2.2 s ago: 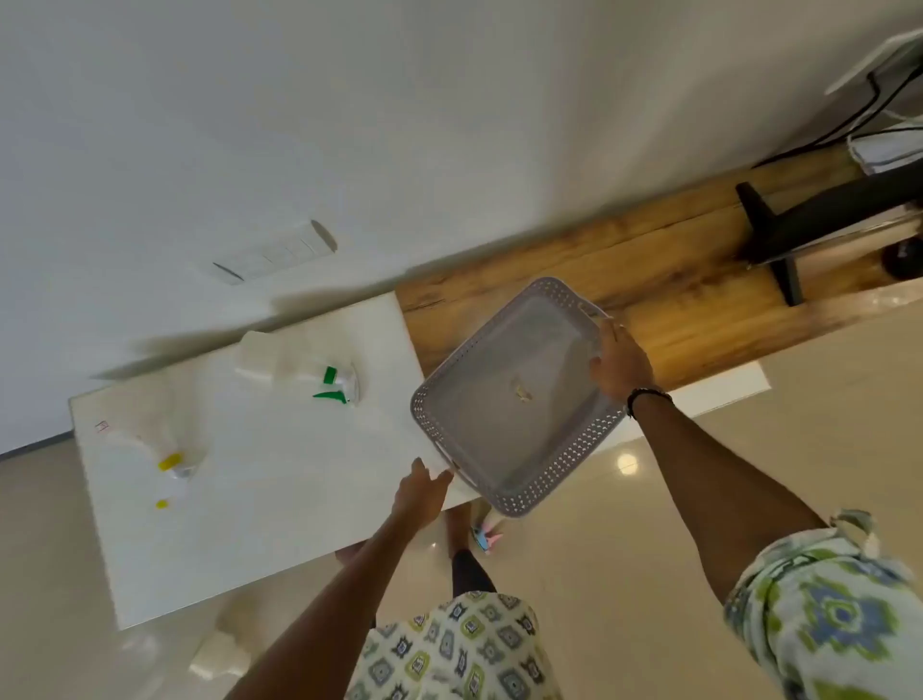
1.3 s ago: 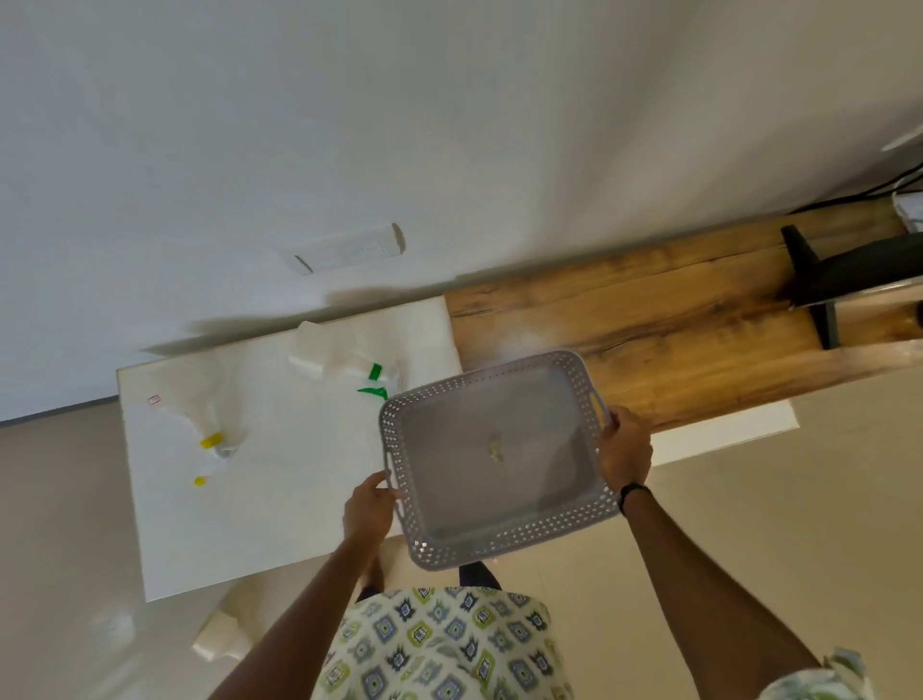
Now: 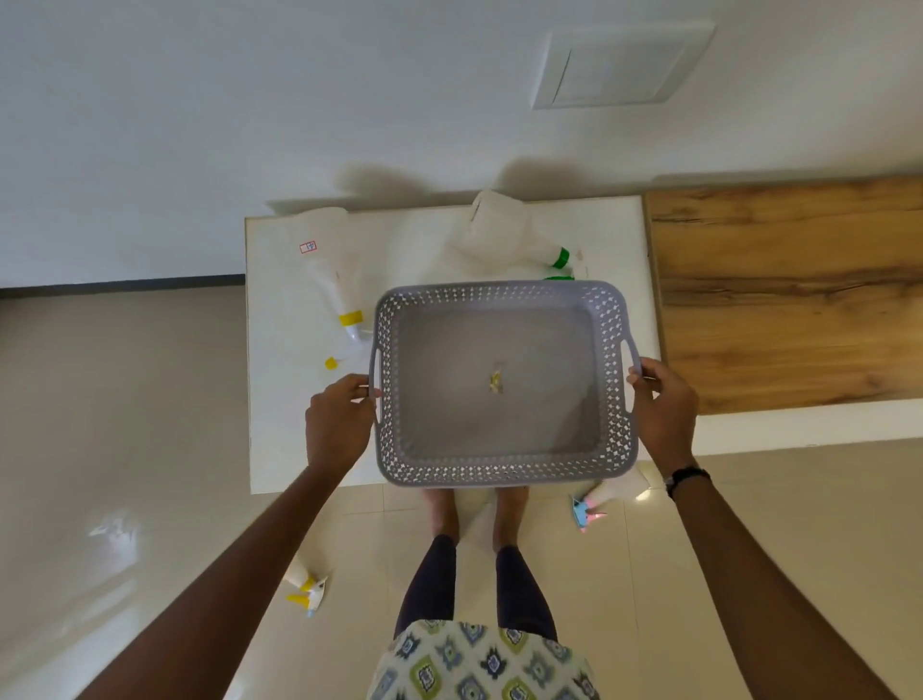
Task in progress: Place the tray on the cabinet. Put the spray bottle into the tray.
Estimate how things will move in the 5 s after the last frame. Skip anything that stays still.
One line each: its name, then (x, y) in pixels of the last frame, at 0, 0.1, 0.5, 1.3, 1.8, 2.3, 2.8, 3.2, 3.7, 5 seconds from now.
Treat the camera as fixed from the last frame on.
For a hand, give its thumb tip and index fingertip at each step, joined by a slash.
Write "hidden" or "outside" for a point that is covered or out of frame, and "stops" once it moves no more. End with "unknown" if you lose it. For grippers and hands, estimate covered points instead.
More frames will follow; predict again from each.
grey perforated plastic tray: (503, 382) (509, 371) (515, 348) (525, 344) stops
spray bottle with green trigger: (516, 240) (516, 240) (516, 240) (534, 223) (485, 223) (571, 198) (606, 295) (610, 293) (595, 260) (595, 260)
left hand: (365, 399)/(375, 384) (375, 383)/(383, 369) (385, 368)/(383, 351) (520, 230)/(544, 198) (498, 227)/(508, 203) (581, 216)/(580, 170) (601, 303)/(605, 277) (609, 298)/(607, 272) (519, 462)/(515, 426) (365, 316)/(331, 308)
right hand: (636, 376)/(631, 365) (639, 365)/(636, 353) (645, 329)/(647, 315) (585, 239)/(585, 226) (543, 224)/(549, 209) (648, 179)/(663, 151) (618, 295)/(636, 272) (633, 277)/(650, 254) (560, 467)/(563, 429) (411, 339)/(407, 335)

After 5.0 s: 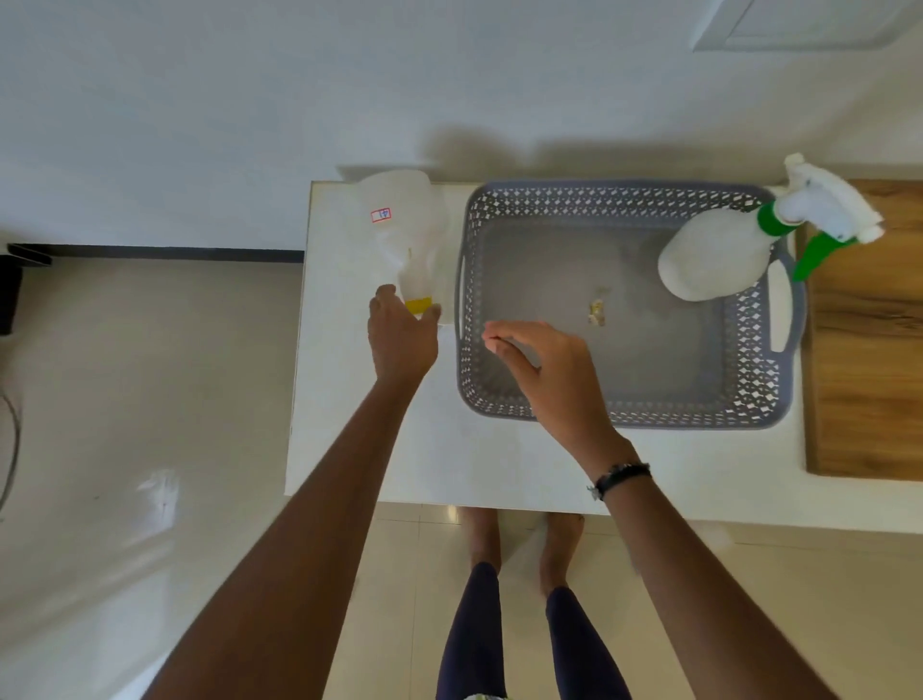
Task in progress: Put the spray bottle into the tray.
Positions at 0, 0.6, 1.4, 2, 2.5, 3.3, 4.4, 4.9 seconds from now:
spray bottle with yellow nozzle and price sticker: (407, 248) (391, 233) (630, 240) stops
spray bottle with blue head and pink trigger: (664, 552) (664, 552) (664, 552) (664, 552) (664, 552) (664, 552) (715, 593) outside
left hand: (434, 305)/(396, 292) (390, 231)/(412, 241) (655, 203)/(652, 242) (632, 251)/(652, 277) (731, 491)/(754, 500) (683, 624)/(678, 625) (655, 599)/(665, 594) outside/(815, 683)
right hand: (494, 338)/(488, 333) (497, 292)/(494, 272) (621, 269)/(656, 234) (642, 293)/(670, 252) (724, 511)/(740, 476) (740, 649)/(729, 606) (689, 594)/(692, 573) outside

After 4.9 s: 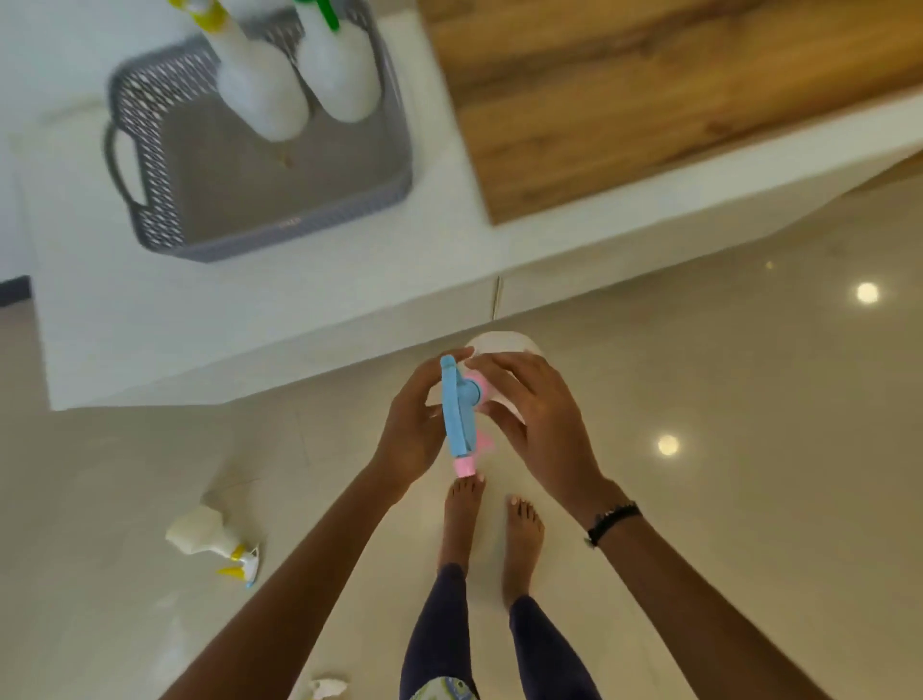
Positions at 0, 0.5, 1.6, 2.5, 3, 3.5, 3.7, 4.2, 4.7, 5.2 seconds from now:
spray bottle with blue head and pink trigger: (487, 375) (209, 147) (156, 89) hidden hidden hidden hidden hidden hidden hidden
left hand: (459, 391)/(473, 360) (185, 152)/(187, 100) (185, 120)/(160, 83) (496, 593)/(503, 561) outside outside outside outside outside outside
right hand: (478, 391)/(475, 358) (231, 164)/(217, 121) (182, 96)/(177, 59) (559, 595)/(553, 568) outside outside outside outside outside outside

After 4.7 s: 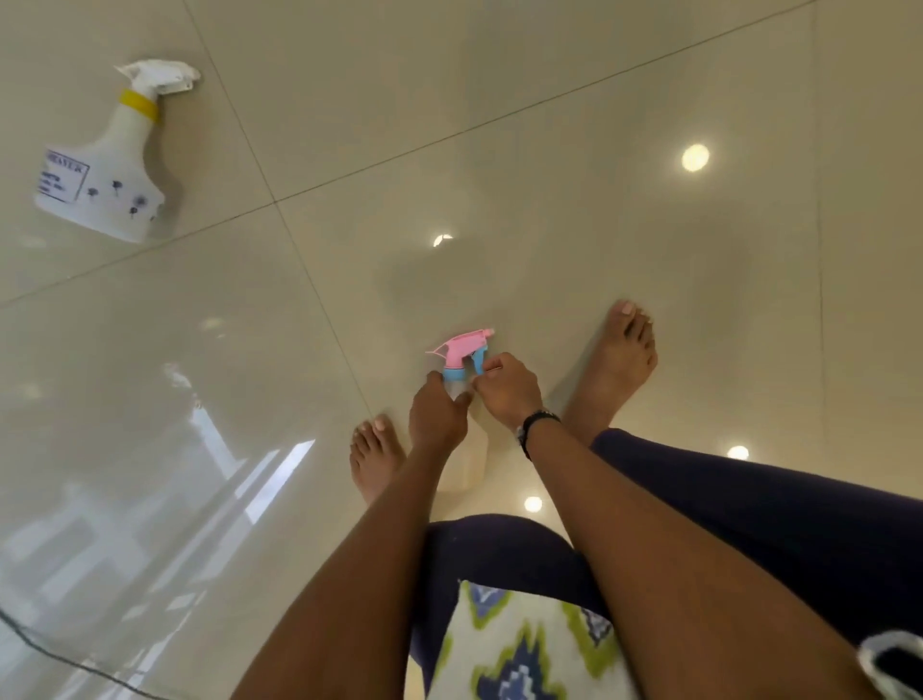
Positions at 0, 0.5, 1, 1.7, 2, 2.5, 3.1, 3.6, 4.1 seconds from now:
spray bottle with pink head and blue trigger: (461, 416) (503, 163) hidden hidden hidden hidden hidden hidden hidden
left hand: (468, 390)/(448, 386) (532, 150)/(511, 119) unknown
right hand: (481, 381)/(482, 370) (590, 122)/(574, 134) unknown

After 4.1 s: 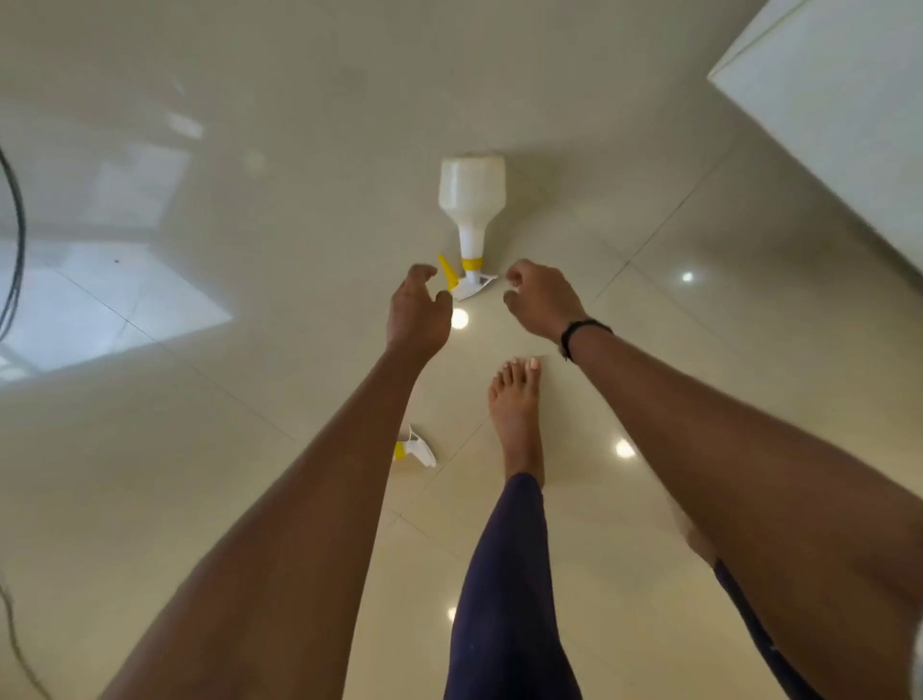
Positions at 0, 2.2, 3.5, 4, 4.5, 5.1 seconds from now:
white spray bottle with printed label and yellow collar: (402, 450) (402, 450) (402, 450) (402, 450) (363, 462) (413, 476)

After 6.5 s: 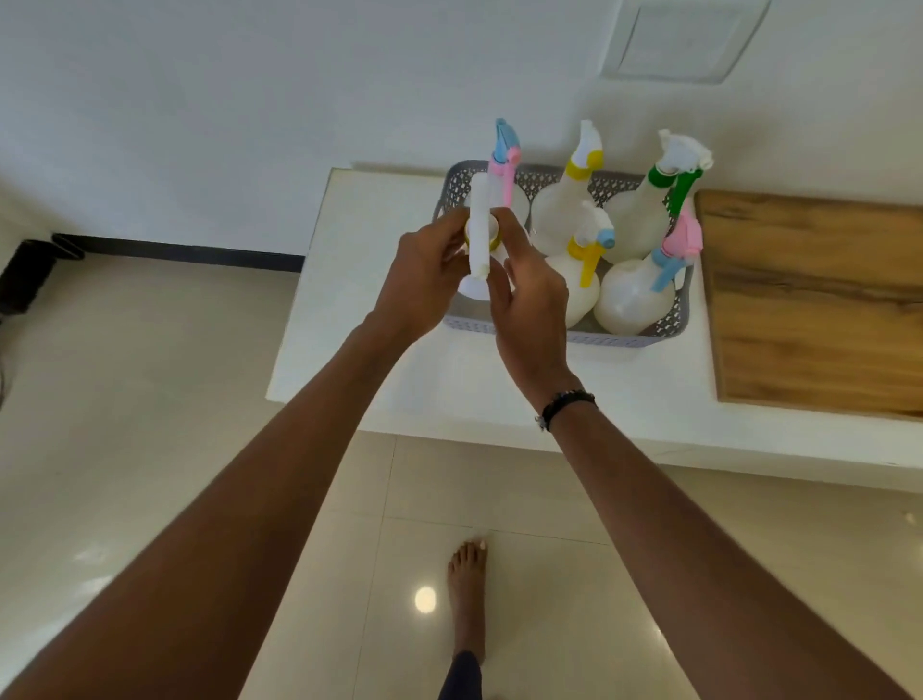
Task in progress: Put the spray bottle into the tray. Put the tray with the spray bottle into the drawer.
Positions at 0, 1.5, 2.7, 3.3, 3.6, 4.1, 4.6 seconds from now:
grey perforated plastic tray: (565, 257) (553, 266) (542, 331) stops
white spray bottle with printed label and yellow collar: (480, 253) (454, 357) stops
white cabinet drawer: (498, 447) (498, 447) (498, 447) (446, 431) (439, 431) (429, 433) (426, 446)
left hand: (471, 249)/(482, 223) (443, 323)/(441, 301) (348, 458)/(341, 447) (284, 427)/(282, 392) (263, 435)/(274, 402) (253, 425)/(273, 399) (249, 432)/(273, 408)
right hand: (489, 243)/(497, 210) (688, 330)/(669, 321) (574, 499)/(575, 471) (458, 453)/(460, 427) (448, 442)/(451, 424) (445, 440)/(454, 424) (443, 452)/(450, 433)

